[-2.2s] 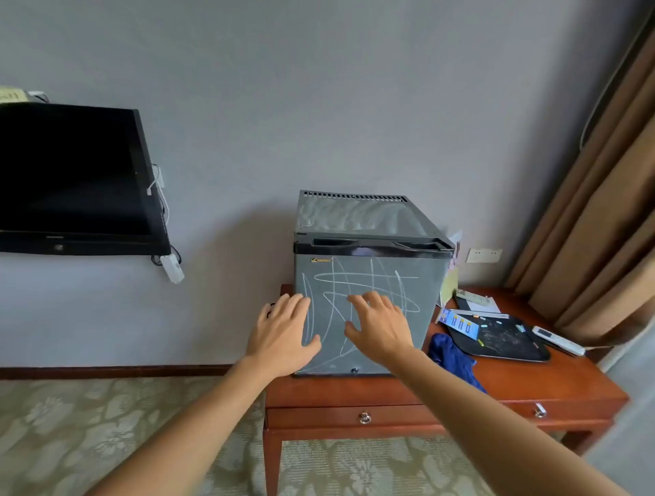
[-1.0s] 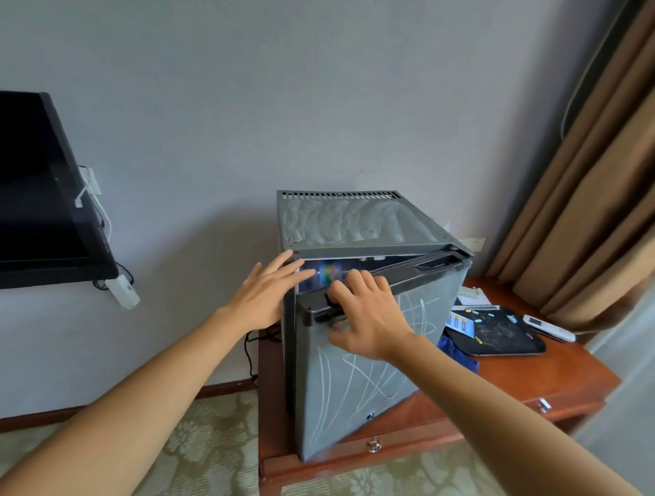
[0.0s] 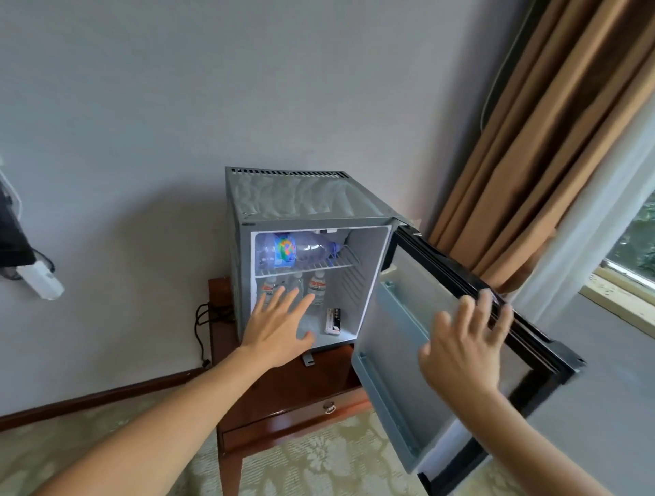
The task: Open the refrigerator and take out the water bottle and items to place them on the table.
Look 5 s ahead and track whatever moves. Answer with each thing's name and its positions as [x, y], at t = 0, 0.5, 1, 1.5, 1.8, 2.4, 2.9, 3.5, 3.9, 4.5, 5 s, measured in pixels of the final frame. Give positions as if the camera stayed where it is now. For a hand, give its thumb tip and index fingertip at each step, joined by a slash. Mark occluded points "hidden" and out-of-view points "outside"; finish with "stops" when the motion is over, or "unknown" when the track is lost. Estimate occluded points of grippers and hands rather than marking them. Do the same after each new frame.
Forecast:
mini fridge door: [450, 363] [441, 334] stops
large blue water bottle: [295, 251] [303, 243] [306, 249] [340, 244] [314, 150] [289, 152] [288, 169] stops
small packaging box: [334, 321] [334, 321] [330, 322] [335, 280] [339, 236] [324, 199] [329, 201] stops
small clear water bottle: [270, 289] [270, 289] [270, 289] [270, 289] [270, 289] [270, 289] [270, 289] hidden hidden hidden [292, 386]
small clear water bottle: [296, 285] [296, 285] [296, 285] [296, 285] [296, 285] [296, 285] [296, 285] [296, 285] [296, 285] [303, 298] [319, 363]
small clear water bottle: [317, 287] [317, 287] [317, 287] [317, 287] [317, 287] [317, 287] [317, 287] hidden hidden hidden [340, 390]
left hand: [314, 326]/[311, 288] [316, 268]/[308, 238] [312, 282]/[316, 246] [351, 286]/[332, 232] [328, 174]/[296, 126] [302, 151]/[270, 128] [292, 274]/[294, 278] [279, 282]/[281, 282] [277, 284]/[277, 283] [272, 299]/[273, 295] [298, 345]/[292, 343]
right hand: [434, 352]/[446, 334] [319, 324]/[329, 311] [320, 339]/[318, 338] [334, 315]/[331, 316] [356, 236]/[356, 215] [325, 209]/[323, 212] [304, 300]/[307, 292] [294, 277]/[296, 270] [302, 282]/[302, 275] [308, 290]/[304, 285] [321, 343]/[336, 352]

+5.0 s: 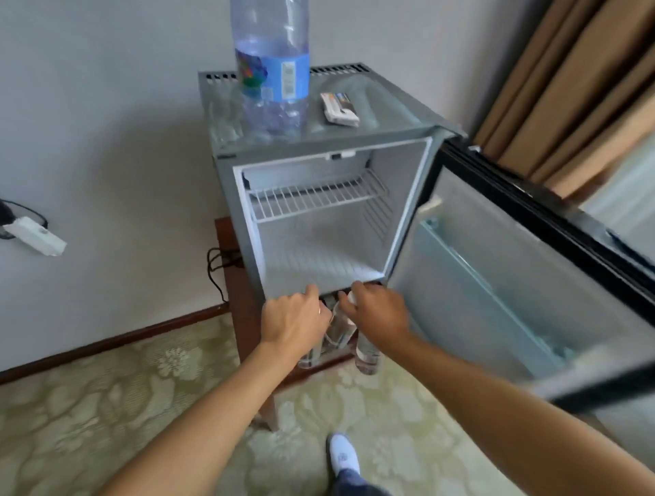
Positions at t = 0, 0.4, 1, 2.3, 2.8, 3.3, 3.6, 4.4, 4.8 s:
small clear water bottle: [310, 353] [395, 488] outside [498, 252] [487, 255] [499, 247] stops
small clear water bottle: [341, 325] [449, 479] outside [531, 238] [517, 243] stops
small clear water bottle: [367, 351] outside outside [565, 257] [546, 251] [546, 236] [538, 240] stops
left hand: [314, 304]/[306, 302] [419, 459]/[414, 441] outside [519, 232]/[508, 230] [509, 234]/[500, 231] [527, 228]/[503, 235] [541, 247]/[510, 251] outside outside
right hand: [342, 297]/[360, 306] [455, 429]/[483, 457] outside [541, 222]/[537, 216] [530, 230]/[519, 213] [538, 204]/[537, 213] [536, 207]/[533, 206] outside/[649, 461] outside

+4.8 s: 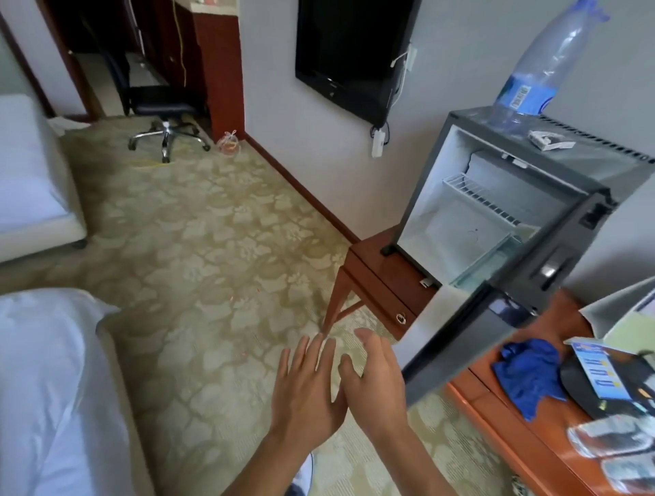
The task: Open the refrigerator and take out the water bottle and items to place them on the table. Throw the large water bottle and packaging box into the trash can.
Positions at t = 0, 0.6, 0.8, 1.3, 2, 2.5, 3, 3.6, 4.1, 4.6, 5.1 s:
mini fridge door: [501, 302] [501, 302] [501, 302] [508, 318] [440, 213] [463, 202] [501, 256] stops
large blue water bottle: [542, 70] [542, 70] [542, 70] [542, 70] [542, 70] [542, 70] [542, 67] [600, 83] outside hidden hidden
small packaging box: [551, 141] [551, 141] [551, 141] [551, 141] [551, 141] [551, 141] [555, 141] [599, 153] outside hidden hidden
left hand: [340, 386]/[331, 345] [374, 278]/[376, 256] [387, 258]/[392, 241] [416, 173]/[432, 158] [436, 117]/[458, 110] [473, 129]/[486, 97] [543, 100]/[526, 39] [568, 131]/[580, 63] outside unknown
right hand: [347, 352]/[353, 328] [382, 267]/[392, 255] [396, 239]/[412, 235] [494, 196]/[562, 217] [461, 139]/[492, 145] [480, 127]/[509, 134] [526, 142]/[573, 126] [559, 142]/[635, 132] outside unknown

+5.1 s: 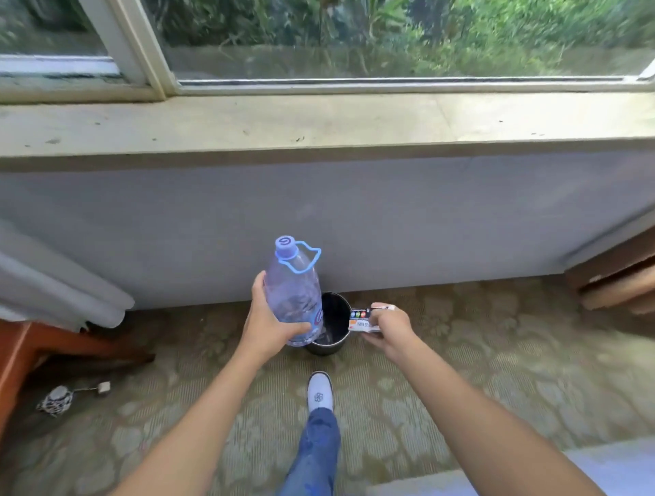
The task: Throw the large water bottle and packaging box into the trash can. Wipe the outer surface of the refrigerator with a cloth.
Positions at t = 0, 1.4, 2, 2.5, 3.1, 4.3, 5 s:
large blue water bottle: [294, 294] [331, 281] hidden hidden hidden hidden hidden
small packaging box: [366, 320] [320, 287] hidden hidden hidden hidden hidden
left hand: [311, 329]/[276, 275] [301, 288]/[266, 266] [47, 462]/outside outside unknown
right hand: [373, 328]/[369, 311] [388, 295]/[391, 304] [153, 372]/[139, 365] outside outside unknown

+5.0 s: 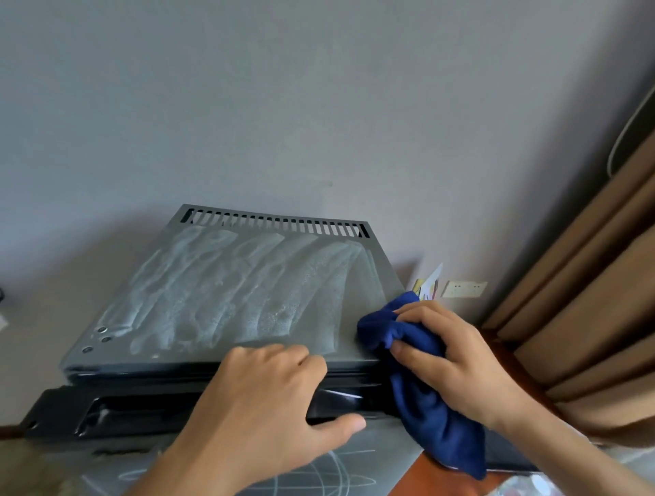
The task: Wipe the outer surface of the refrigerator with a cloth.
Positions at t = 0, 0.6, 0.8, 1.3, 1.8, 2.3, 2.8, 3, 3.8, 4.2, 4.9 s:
dark blue cloth: [425, 384] [370, 245] [387, 282] [407, 349] [361, 249] [426, 387] [351, 267] [347, 252] [381, 348] [348, 246] [392, 382]
left hand: [363, 423]/[299, 399] [366, 417]/[286, 400] [367, 417]/[283, 401] [365, 418]/[290, 404] [371, 416]/[291, 392] [370, 419]/[291, 396] [370, 417]/[294, 390] [367, 414]/[290, 389] [326, 429]/[255, 396] [328, 428]/[248, 393] [329, 428]/[248, 389]
right hand: [394, 348]/[393, 334] [362, 229]/[362, 230] [375, 261]/[375, 264] [367, 309]/[390, 311] [356, 232]/[340, 226] [383, 355]/[378, 337] [332, 237]/[335, 244] [333, 225]/[336, 236] [338, 319]/[344, 304] [320, 227]/[326, 226] [346, 356]/[354, 350]

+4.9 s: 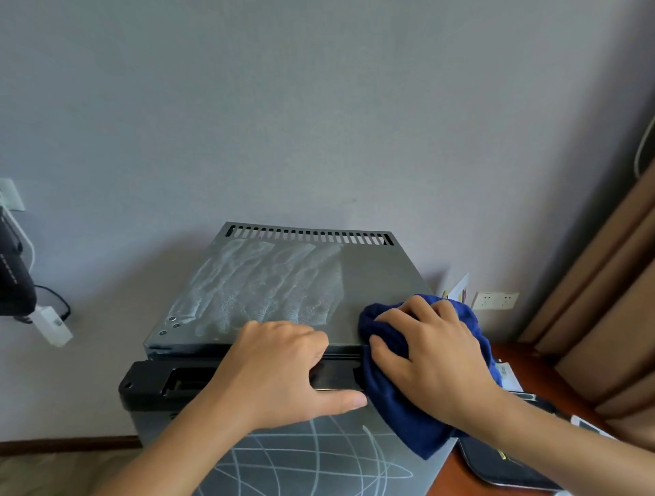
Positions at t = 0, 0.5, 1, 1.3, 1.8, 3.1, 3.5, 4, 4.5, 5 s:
dark blue cloth: [422, 370] [372, 259] [390, 316] [392, 333] [362, 246] [352, 245] [375, 305] [358, 298] [342, 241] [348, 321]
left hand: [366, 396]/[295, 364] [366, 393]/[296, 364] [362, 392]/[294, 363] [363, 393]/[295, 363] [365, 405]/[296, 371] [360, 395]/[292, 360] [360, 391]/[293, 363] [311, 390]/[244, 364] [312, 388]/[245, 368] [275, 379]/[218, 362]
right hand: [378, 339]/[384, 338] [341, 242]/[346, 243] [340, 318]/[343, 285] [340, 314]/[349, 307] [328, 230]/[340, 229] [309, 227]/[333, 222] [331, 303]/[331, 283] [300, 284]/[306, 281] [309, 232]/[302, 231] [301, 311]/[306, 306]

